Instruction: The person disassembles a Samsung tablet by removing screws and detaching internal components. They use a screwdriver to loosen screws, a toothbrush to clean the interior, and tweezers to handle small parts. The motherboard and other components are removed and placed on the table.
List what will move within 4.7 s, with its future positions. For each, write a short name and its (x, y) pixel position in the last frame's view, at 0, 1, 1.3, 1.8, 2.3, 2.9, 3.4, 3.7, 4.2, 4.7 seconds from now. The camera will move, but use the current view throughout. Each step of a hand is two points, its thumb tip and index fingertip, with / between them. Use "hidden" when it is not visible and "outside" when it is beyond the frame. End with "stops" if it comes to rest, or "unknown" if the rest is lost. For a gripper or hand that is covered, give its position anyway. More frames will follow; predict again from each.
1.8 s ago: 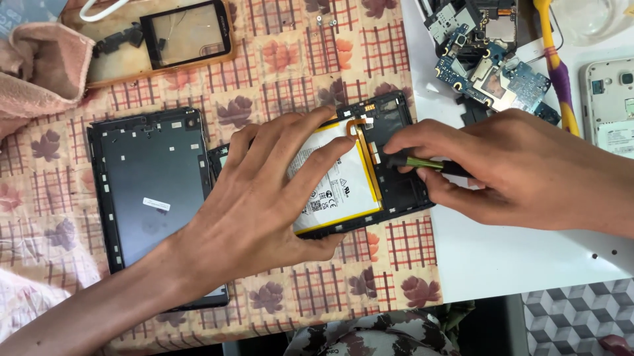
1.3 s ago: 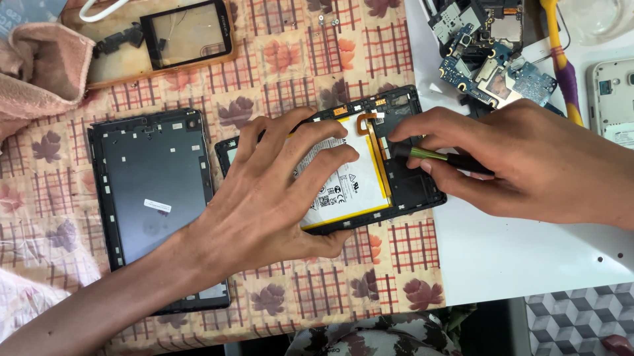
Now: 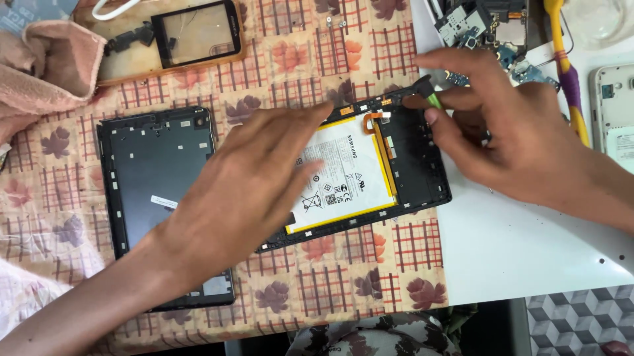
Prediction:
opened Samsung tablet with white battery: (340, 170) (340, 173) (332, 186) stops
green and black screwdriver: (437, 104) (476, 110) (478, 118) (445, 170) (448, 175) stops
yellow and purple toothbrush: (566, 71) (566, 71) (566, 71) (566, 71) (579, 80) (601, 172) (513, 208) (513, 199) (499, 207) (522, 179)
left hand: (314, 163)/(324, 105) (223, 146)/(247, 109) (225, 146)/(250, 113) (217, 157)/(246, 124) (334, 266)/(342, 138) (321, 259)/(323, 136) (318, 263)/(317, 144) (322, 263)/(319, 146) (319, 266)/(318, 150) (315, 271)/(315, 153)
right hand: (440, 121)/(436, 59) (466, 93)/(467, 45) (482, 103)/(472, 48) (434, 157)/(445, 127) (536, 71)/(558, 63) (539, 98)/(546, 87) (513, 220)/(481, 194) (512, 212)/(487, 189) (508, 214)/(479, 201) (518, 205)/(479, 183)

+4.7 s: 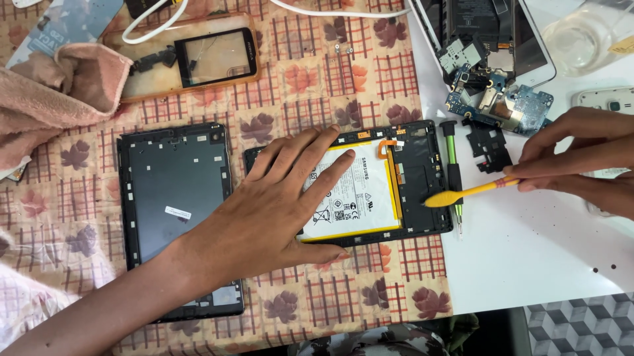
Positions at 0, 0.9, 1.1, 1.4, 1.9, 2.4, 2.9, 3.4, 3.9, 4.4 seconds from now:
yellow and purple toothbrush: (522, 178) (502, 167) (508, 146) (508, 140) (494, 127) (512, 139) (619, 59) (575, 83) stops
blue motherboard: (500, 103) (500, 103) (500, 103) (500, 103) (500, 103) (500, 103) (500, 103) (500, 103) (508, 111) (529, 119)
left hand: (346, 259)/(345, 155) (345, 260)/(344, 157) (345, 259)/(344, 156) (346, 262)/(347, 157) (349, 262)/(348, 157) (351, 266)/(350, 162) stops
right hand: (519, 204)/(483, 185) (518, 171)/(492, 167) (516, 156)/(489, 152) (517, 157)/(494, 149) (506, 141)/(487, 125) (521, 151)/(504, 136) (565, 76)/(569, 70) (555, 89)/(559, 75) (510, 142)/(534, 92) (533, 152)/(542, 96)

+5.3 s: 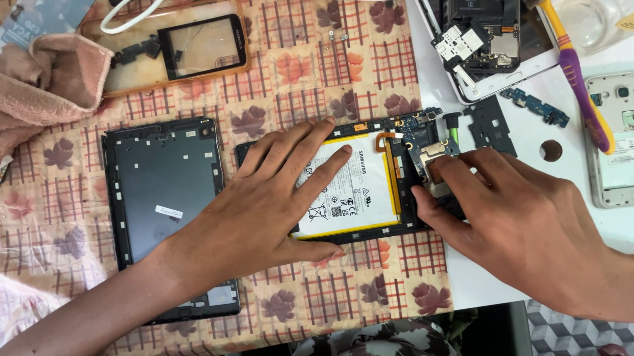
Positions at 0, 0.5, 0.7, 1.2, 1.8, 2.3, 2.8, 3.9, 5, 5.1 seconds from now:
blue motherboard: (436, 163) (491, 136) (457, 157) (438, 170) (428, 171) (426, 172) (416, 176) stops
silver and black shield plate with bracket arm: (458, 44) (458, 44) (458, 44) (458, 44) (458, 44) (458, 44) (458, 44) (443, 115) (416, 149) (416, 147)
right hand: (434, 207)/(454, 171) (469, 161)/(494, 145) (448, 193)/(475, 174) (431, 210)/(453, 182) (438, 235)/(444, 179) (442, 230)/(433, 173) (508, 106)/(516, 79) (517, 98)/(517, 94) (448, 209)/(432, 198) (448, 208)/(430, 195)

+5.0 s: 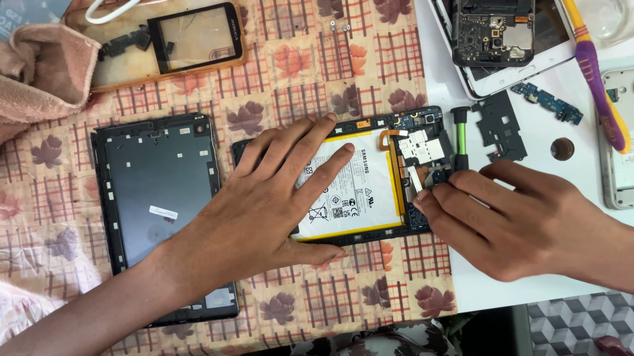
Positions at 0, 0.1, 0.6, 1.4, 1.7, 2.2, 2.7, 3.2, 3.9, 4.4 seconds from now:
blue motherboard: (422, 176) (422, 176) (422, 176) (422, 176) (422, 176) (422, 176) (422, 176) (422, 176) (422, 176) (435, 204)
silver and black shield plate with bracket arm: (421, 147) (421, 146) (433, 134) (433, 140) (443, 140) (440, 137) (439, 137) (460, 131) (492, 80) (537, 44)
left hand: (341, 260)/(344, 150) (341, 261)/(344, 149) (338, 261)/(341, 150) (335, 262)/(338, 151) (334, 263)/(337, 152) (334, 263)/(337, 152) (336, 267)/(338, 153) (341, 254)/(346, 155) (418, 238)/(473, 124) (430, 220)/(483, 109)
right hand: (453, 210)/(437, 199) (454, 209)/(435, 196) (464, 174)/(468, 157) (494, 111)/(493, 99) (484, 102)/(481, 113) (479, 127)/(455, 122) (490, 127)/(460, 114) (513, 103)/(475, 99) (548, 72)/(530, 62) (570, 56)/(566, 25)

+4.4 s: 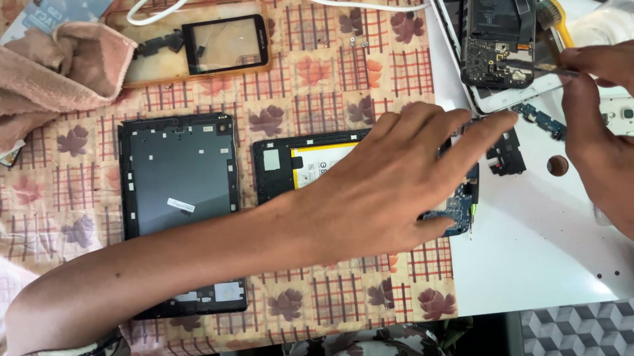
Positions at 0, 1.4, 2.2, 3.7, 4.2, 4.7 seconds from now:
blue motherboard: (451, 201) (343, 182) (339, 184) stops
silver and black shield plate with bracket arm: (540, 68) (439, 162) (436, 159) (446, 170) (442, 181) (452, 187)
left hand: (444, 217)/(498, 117) (349, 139)/(360, 126) (347, 141)/(359, 134) stops
right hand: (568, 80)/(565, 53) (494, 182)/(468, 157) (457, 165)/(479, 84) (467, 183)/(476, 103) (465, 210)/(452, 124) (478, 174)/(456, 125)

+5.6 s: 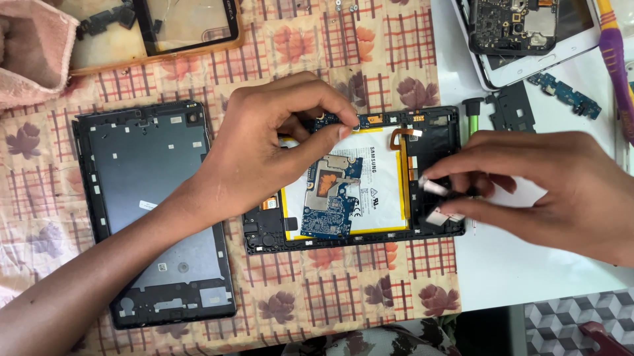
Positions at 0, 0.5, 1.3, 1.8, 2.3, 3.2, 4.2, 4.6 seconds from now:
silver and black shield plate with bracket arm: (443, 211) (445, 208) (454, 217) (461, 148) (445, 132) (455, 138) (446, 135) (446, 140)
right hand: (459, 213)/(437, 177) (449, 217)/(443, 144) (469, 202)/(463, 168) (495, 164)/(502, 155) (475, 157)/(480, 153) (488, 121)/(498, 58) (459, 144)/(459, 110) (474, 135)/(481, 76)

